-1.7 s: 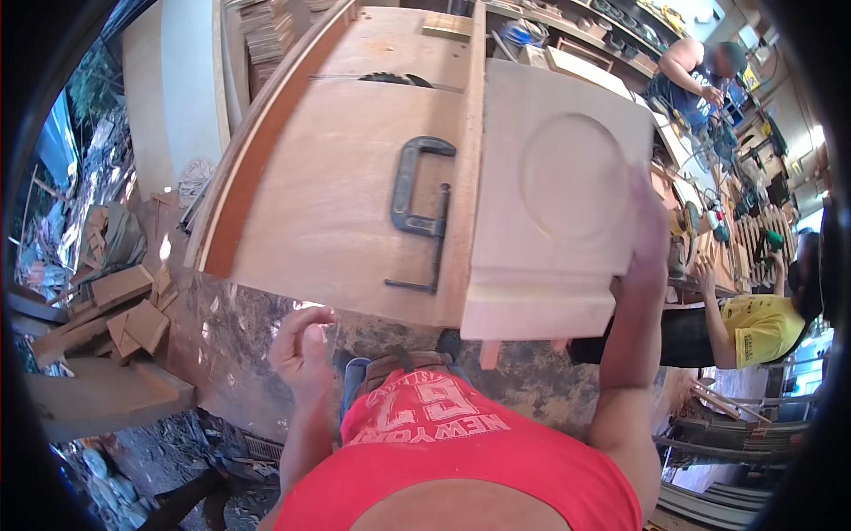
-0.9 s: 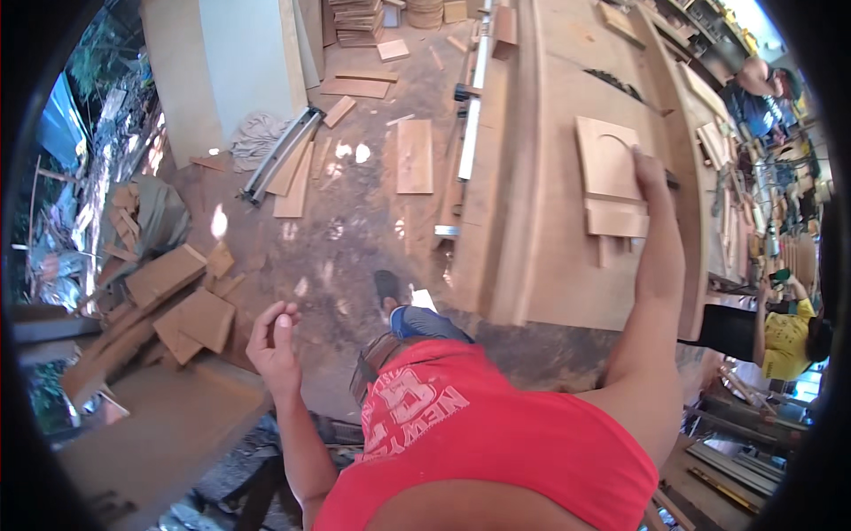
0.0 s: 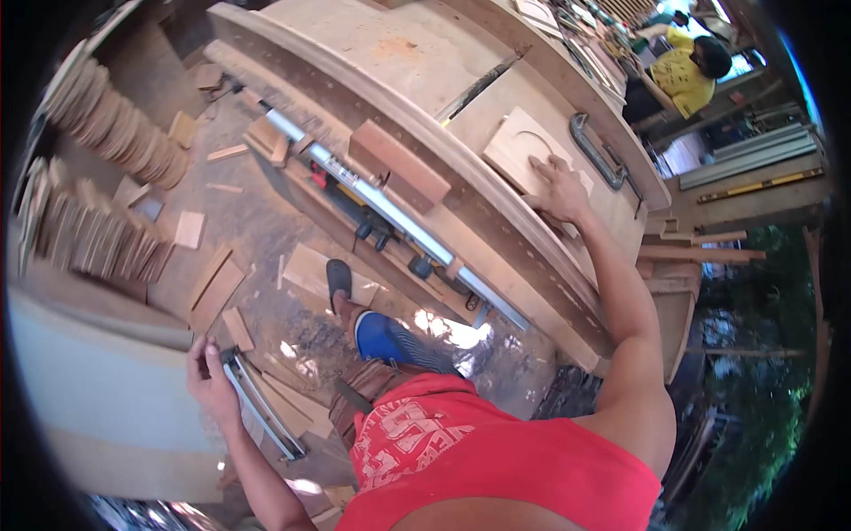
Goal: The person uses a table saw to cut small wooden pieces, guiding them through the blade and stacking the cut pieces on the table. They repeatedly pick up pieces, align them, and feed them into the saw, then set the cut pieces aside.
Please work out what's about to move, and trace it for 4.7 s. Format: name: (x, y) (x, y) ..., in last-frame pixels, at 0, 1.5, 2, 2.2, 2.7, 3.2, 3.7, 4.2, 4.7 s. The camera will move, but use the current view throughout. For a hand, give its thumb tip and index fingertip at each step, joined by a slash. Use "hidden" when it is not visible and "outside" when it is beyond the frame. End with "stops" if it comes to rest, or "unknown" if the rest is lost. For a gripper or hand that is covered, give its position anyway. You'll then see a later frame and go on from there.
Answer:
wooden panel assembly with round recess and two pegs: (529, 159) (543, 153) (536, 113) (534, 112) (520, 124) (521, 139) (511, 158) (500, 155) (501, 152)
left hand: (208, 348)/(204, 337) (309, 83)/(327, 56) (322, 70)/(327, 55) (322, 66)/(327, 47) (331, 57)/(332, 37) stops
right hand: (522, 204)/(533, 158) (535, 191)/(546, 176) (535, 146)/(544, 132) (535, 146)/(543, 132) (517, 159)/(529, 148) (522, 179)/(527, 159) (513, 199)/(513, 179) (499, 195)/(501, 178) (499, 193)/(501, 175)

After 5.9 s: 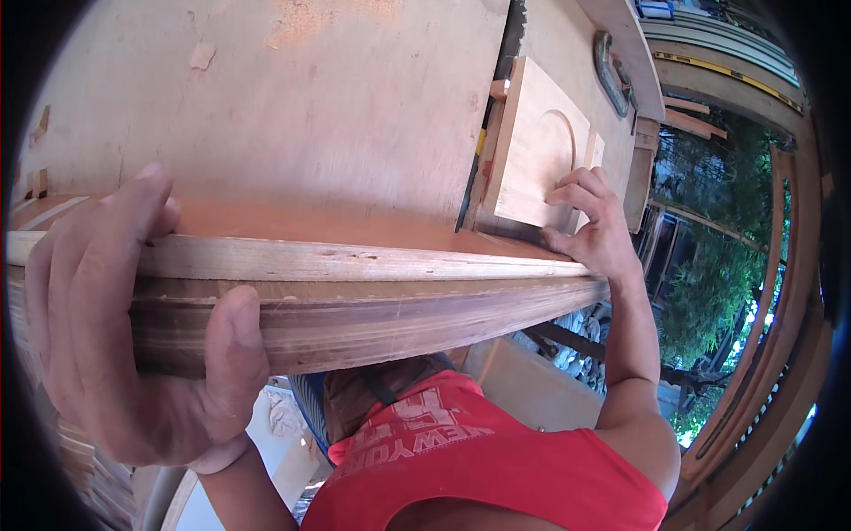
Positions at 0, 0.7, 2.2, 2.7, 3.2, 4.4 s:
wooden panel assembly with round recess and two pegs: (543, 149) (545, 145) (537, 148) (536, 152) (538, 143) (520, 137)
left hand: (234, 284)/(154, 160) (239, 287)/(155, 159) (210, 274)/(137, 172) (226, 272)/(156, 163) (217, 262)/(163, 169) (224, 208)/(187, 150)
right hand: (554, 228)/(555, 205) (554, 229)/(557, 203) (548, 232)/(552, 205) (551, 233)/(554, 203) (546, 231)/(553, 200) (515, 197)/(513, 172)

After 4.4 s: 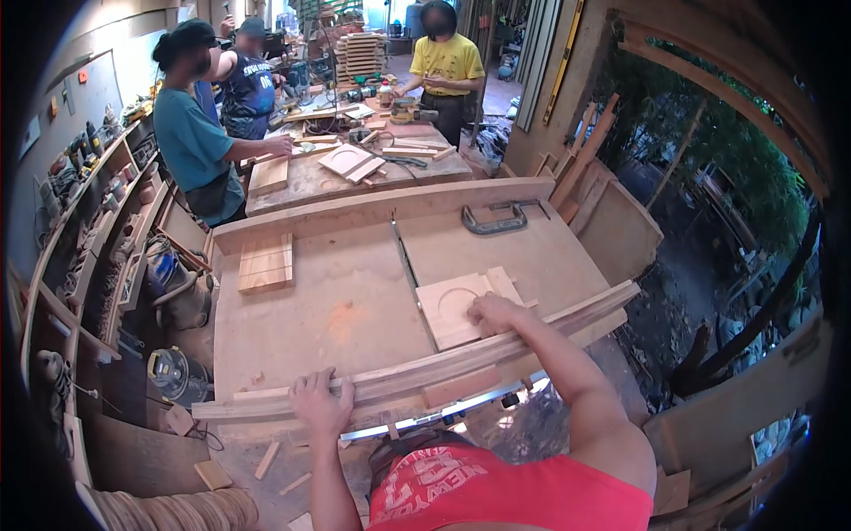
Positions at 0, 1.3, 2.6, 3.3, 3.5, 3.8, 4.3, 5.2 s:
wooden panel assembly with round recess and two pegs: (463, 307) (492, 262) (671, 308) (635, 250) (628, 226) (611, 209) (550, 176) (477, 165)
short wooden strip with glue residue: hidden (488, 246) hidden (643, 231) (630, 208) (614, 208) (565, 159) (431, 129)
left hand: (347, 381)/(332, 372) (339, 380)/(327, 370) (683, 321)/(663, 299) (643, 242)/(623, 239) (628, 223)/(610, 222) (610, 206)/(595, 206) (554, 180)/(539, 181) (489, 165)/(476, 173)
right hand: (486, 332)/(477, 323) (505, 256)/(502, 250) (674, 278)/(666, 287) (624, 212)/(619, 230) (616, 190)/(615, 201) (601, 196)/(599, 202) (553, 157)/(545, 160) (418, 138)/(410, 139)

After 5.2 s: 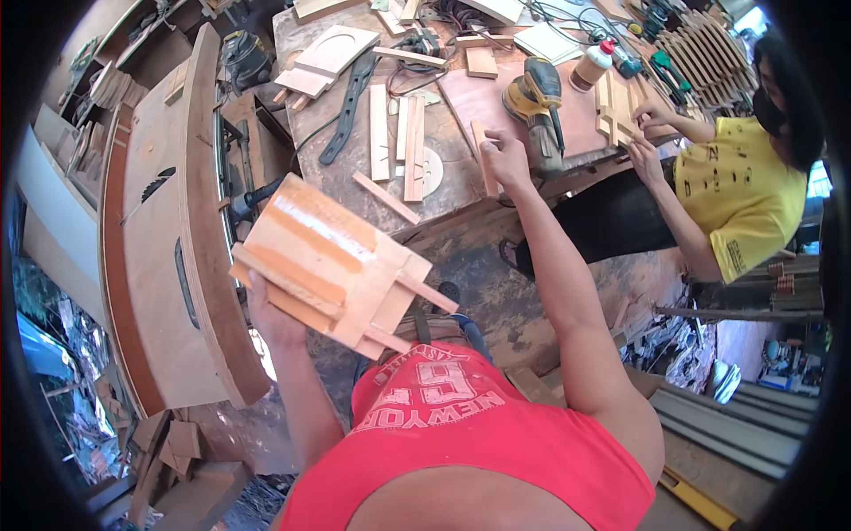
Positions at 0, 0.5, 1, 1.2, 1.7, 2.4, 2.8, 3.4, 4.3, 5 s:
wooden panel assembly with round recess and two pegs: (330, 265) (300, 249) (304, 220) (319, 212) (351, 188) (366, 182) (378, 184) (383, 179) stops
short wooden strip with glue residue: (484, 158) (438, 108) stops
narrow pale wooden strip: (402, 129) (402, 129) (402, 129) (410, 119) (350, 121) (369, 124) (384, 123) stops
longer, wider wooden slat: (415, 149) (415, 149) (423, 112) (420, 105) stops
left hand: (252, 273)/(261, 251) (226, 262)/(238, 243) (237, 221)/(251, 207) (252, 208)/(266, 195) (295, 165)/(306, 155) (306, 153)/(318, 144) (320, 144)/(331, 139) (328, 139)/(337, 134) stops
right hand: (482, 145)/(485, 135) (436, 144)/(445, 129) (419, 155)/(434, 141) (413, 146)/(430, 139) (380, 165)/(380, 136) (395, 168)/(406, 143) (401, 162)/(417, 145) (411, 158)/(426, 147) stops

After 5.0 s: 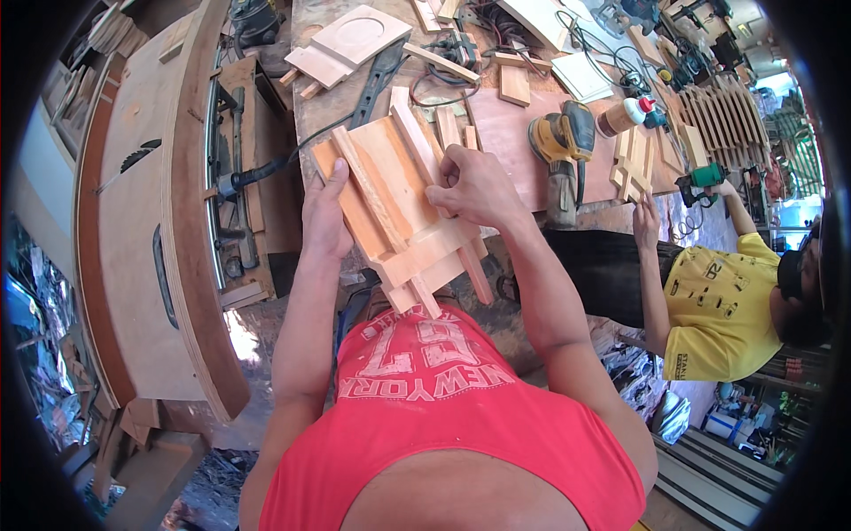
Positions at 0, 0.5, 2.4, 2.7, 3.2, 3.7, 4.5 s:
wooden panel assembly with round recess and two pegs: (396, 210) (396, 205) (414, 183) stops
narrow pale wooden strip: (418, 154) (422, 154) (224, 417) (165, 454) (132, 430) (387, 223) (410, 141)
left hand: (339, 160)/(349, 147) (341, 157)/(349, 145) (250, 436)/(243, 414) (175, 460)/(172, 446) (153, 442)/(145, 424) (219, 469)/(211, 458) (339, 319)/(336, 300)
right hand: (436, 193)/(450, 180) (440, 195)/(454, 181) (259, 440)/(250, 421) (193, 465)/(180, 447) (160, 444)/(154, 429) (379, 265)/(408, 247) (413, 161)/(428, 157)

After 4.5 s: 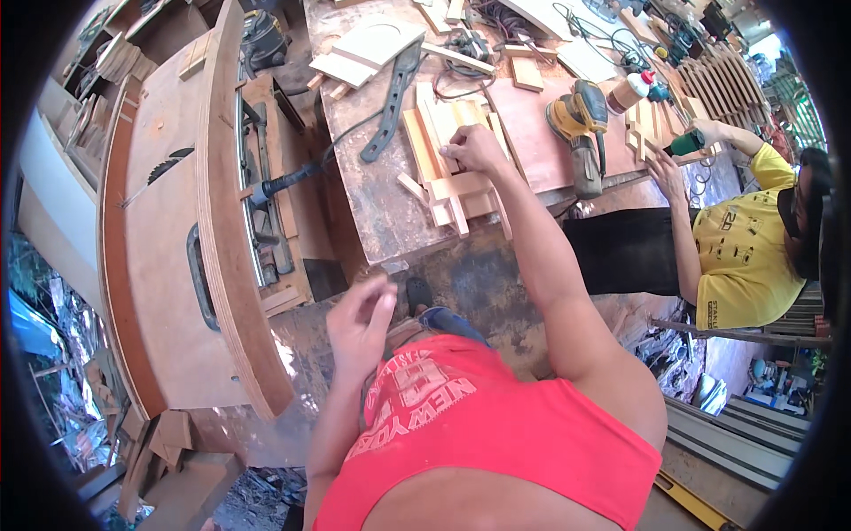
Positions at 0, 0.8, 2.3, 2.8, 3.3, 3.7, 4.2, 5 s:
narrow pale wooden strip: (436, 133) (428, 145) (183, 424) (119, 409) (104, 311) hidden hidden hidden
left hand: (390, 296)/(385, 279) (444, 215)/(434, 179) (161, 434)/(154, 407) (109, 409)/(108, 395) (98, 353)/(92, 334) (90, 299)/(89, 287) (95, 217)/(96, 204) (120, 157)/(124, 144)
right hand: (442, 151)/(455, 148) (440, 167)/(450, 157) (211, 446)/(204, 433) (131, 421)/(129, 408) (107, 325)/(109, 316) (155, 246)/(163, 239) (125, 262)/(146, 261) (121, 274)/(137, 260)

